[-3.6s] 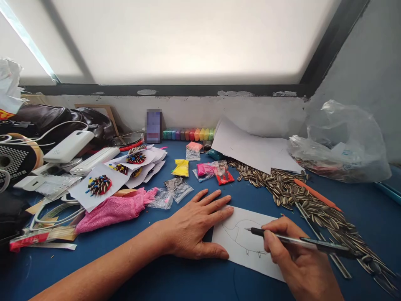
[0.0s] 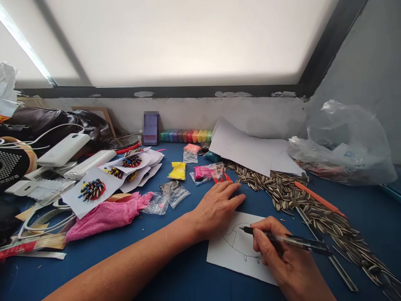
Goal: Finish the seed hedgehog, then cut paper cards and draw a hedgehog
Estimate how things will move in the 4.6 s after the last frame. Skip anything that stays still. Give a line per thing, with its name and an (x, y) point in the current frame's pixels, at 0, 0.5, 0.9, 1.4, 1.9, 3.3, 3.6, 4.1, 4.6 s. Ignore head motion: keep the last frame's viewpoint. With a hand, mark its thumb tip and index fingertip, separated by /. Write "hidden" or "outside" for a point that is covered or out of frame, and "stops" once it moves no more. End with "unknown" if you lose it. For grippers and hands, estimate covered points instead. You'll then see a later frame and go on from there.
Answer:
black pen: (285, 240) (298, 233) (303, 234) (289, 245) (290, 249) (280, 245) (281, 246) (283, 248) (293, 247)
left hand: (235, 204)/(244, 200) (240, 225)/(236, 214) (241, 221)/(238, 214) (240, 220)/(238, 214) (246, 223)/(245, 206) (244, 219)/(253, 212) stops
right hand: (256, 231)/(254, 241) (264, 223)/(262, 239) (268, 221)/(262, 231) (251, 232)/(251, 242) (254, 231)/(253, 246) (247, 233)/(247, 244) (248, 232)/(249, 246) (249, 232)/(248, 245) (256, 232)/(254, 242)

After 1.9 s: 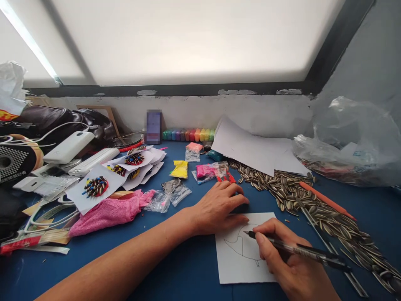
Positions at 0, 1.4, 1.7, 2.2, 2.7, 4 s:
black pen: (294, 250) (284, 246) (285, 247) (287, 250) (298, 249) (291, 250)
left hand: (249, 222)/(248, 206) (247, 219)/(256, 212) stops

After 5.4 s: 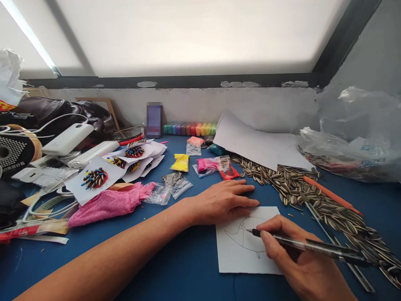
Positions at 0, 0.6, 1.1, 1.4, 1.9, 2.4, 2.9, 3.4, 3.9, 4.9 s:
black pen: (305, 246) (328, 232) (308, 227) (298, 225) (300, 234) (293, 232) (291, 232) (292, 233) (301, 235) (295, 233)
right hand: (261, 230)/(259, 240) (280, 215)/(288, 237) (264, 220)/(271, 241) (260, 217)/(265, 236) (259, 220)/(259, 233) (256, 222)/(258, 235) (254, 222)/(256, 234) (255, 224)/(256, 236) (260, 223)/(263, 238) (258, 223)/(258, 231)

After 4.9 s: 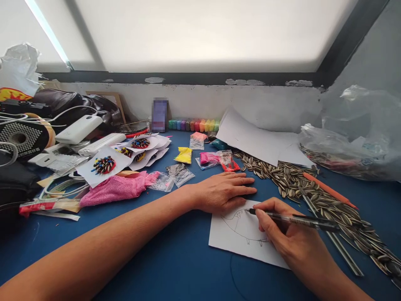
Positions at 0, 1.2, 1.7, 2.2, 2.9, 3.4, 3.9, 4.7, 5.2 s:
black pen: (291, 218) (296, 219) (295, 220) (307, 219) (298, 220) (298, 221) (302, 221) (299, 219) (305, 221)
right hand: (256, 209)/(256, 218) (258, 209)/(258, 218) (259, 210)/(259, 220) (263, 208)/(263, 220) (259, 209)/(260, 217) (260, 210)/(261, 219) stops

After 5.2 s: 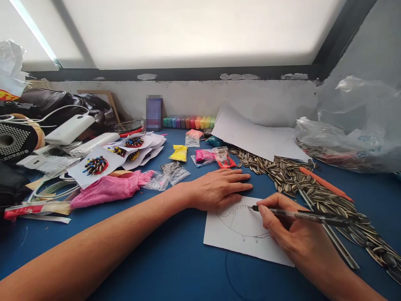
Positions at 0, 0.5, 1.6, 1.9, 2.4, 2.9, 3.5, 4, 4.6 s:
black pen: (301, 215) (307, 214) (287, 220) (285, 221) (285, 223) (291, 223) (289, 221) (288, 223) (302, 216)
right hand: (258, 205)/(258, 214) (261, 204)/(262, 215) (248, 211)/(249, 218) (247, 212)/(247, 218) (245, 212)/(245, 219) (250, 213)/(249, 220) (249, 210)/(249, 217) (251, 212)/(250, 219) (256, 208)/(257, 218)

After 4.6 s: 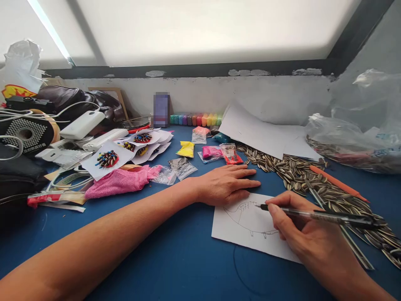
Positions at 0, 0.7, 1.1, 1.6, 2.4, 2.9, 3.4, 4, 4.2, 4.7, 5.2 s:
black pen: (315, 214) (305, 216) (306, 217) (320, 214) (309, 216) (320, 214) (321, 212) (317, 210) (314, 210) (314, 213) (325, 212)
right hand: (266, 205)/(267, 215) (261, 206)/(261, 213) (262, 207)/(262, 215) (270, 204)/(271, 215) (266, 205)/(266, 214) (274, 202)/(274, 215) (273, 201)/(274, 212) (272, 203)/(273, 213) (270, 202)/(270, 212) (271, 203)/(273, 216) (276, 202)/(277, 214)

